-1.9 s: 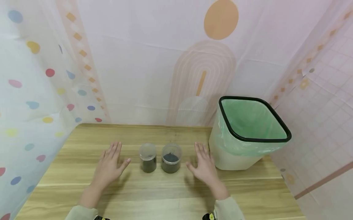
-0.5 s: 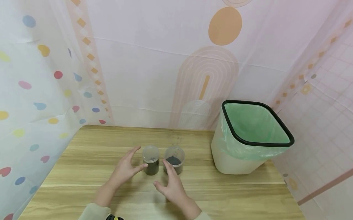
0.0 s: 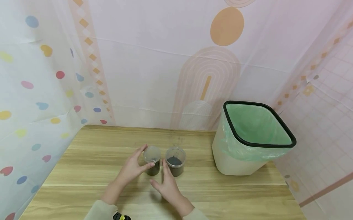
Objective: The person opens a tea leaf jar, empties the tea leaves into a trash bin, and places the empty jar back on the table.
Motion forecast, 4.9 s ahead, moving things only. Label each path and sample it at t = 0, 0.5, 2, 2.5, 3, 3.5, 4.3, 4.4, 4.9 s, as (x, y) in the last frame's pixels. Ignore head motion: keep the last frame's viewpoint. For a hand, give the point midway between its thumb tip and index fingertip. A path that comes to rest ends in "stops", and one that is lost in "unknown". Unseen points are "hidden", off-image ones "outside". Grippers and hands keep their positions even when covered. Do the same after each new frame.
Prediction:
clear plastic tea jar: (153, 164) (153, 165) (172, 174) (175, 176) (174, 179) (174, 176) (177, 177) (177, 177) (173, 179)
clear round jar lid: (152, 154) (152, 155) (164, 169) (167, 171) (166, 173) (165, 170) (169, 170) (169, 170) (165, 172)
left hand: (143, 153) (143, 153) (159, 167) (163, 168) stops
right hand: (150, 168) (147, 166) (160, 173) (163, 176) (162, 177) (162, 175) (163, 176) (163, 176) (161, 177)

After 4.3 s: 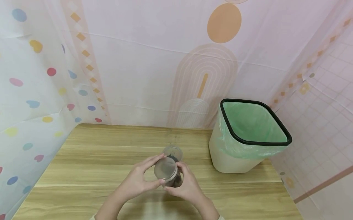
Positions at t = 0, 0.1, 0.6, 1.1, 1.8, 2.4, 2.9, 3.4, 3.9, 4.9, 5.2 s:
clear plastic tea jar: (173, 176) (173, 176) (170, 178) (171, 179) (169, 180) (169, 182) (168, 183) (169, 182) (170, 183) stops
clear round jar lid: (165, 169) (165, 169) (162, 171) (163, 172) (161, 173) (162, 174) (161, 175) (160, 174) (164, 175) (162, 177) (161, 177)
left hand: (158, 167) (158, 167) (159, 169) (158, 168) (159, 169) (157, 171) (157, 172) (158, 170) (157, 172) stops
right hand: (160, 175) (160, 175) (157, 177) (158, 177) (156, 178) (156, 180) (155, 181) (156, 180) (157, 180) (156, 183) (156, 183)

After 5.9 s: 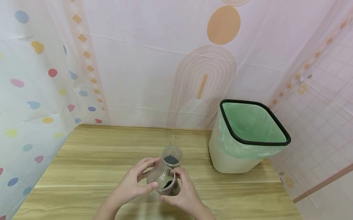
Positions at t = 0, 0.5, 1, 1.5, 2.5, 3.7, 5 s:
clear plastic tea jar: (168, 185) (171, 181) (180, 180) (185, 179) (189, 179) (201, 178) (218, 177)
clear round jar lid: (158, 175) (154, 173) (150, 179) (147, 185) (146, 193) stops
left hand: (152, 170) (150, 169) (147, 177) (144, 183) (142, 193) (155, 176) (196, 156)
right hand: (157, 183) (161, 182) (171, 181) (175, 179) (179, 179) (191, 178) (209, 175)

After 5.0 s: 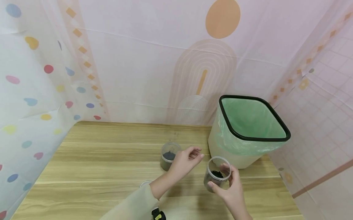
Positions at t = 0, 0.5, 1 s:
clear plastic tea jar: (217, 174) (229, 176) (241, 180)
left hand: (195, 152) (203, 141) (213, 128)
right hand: (207, 172) (219, 174) (230, 178)

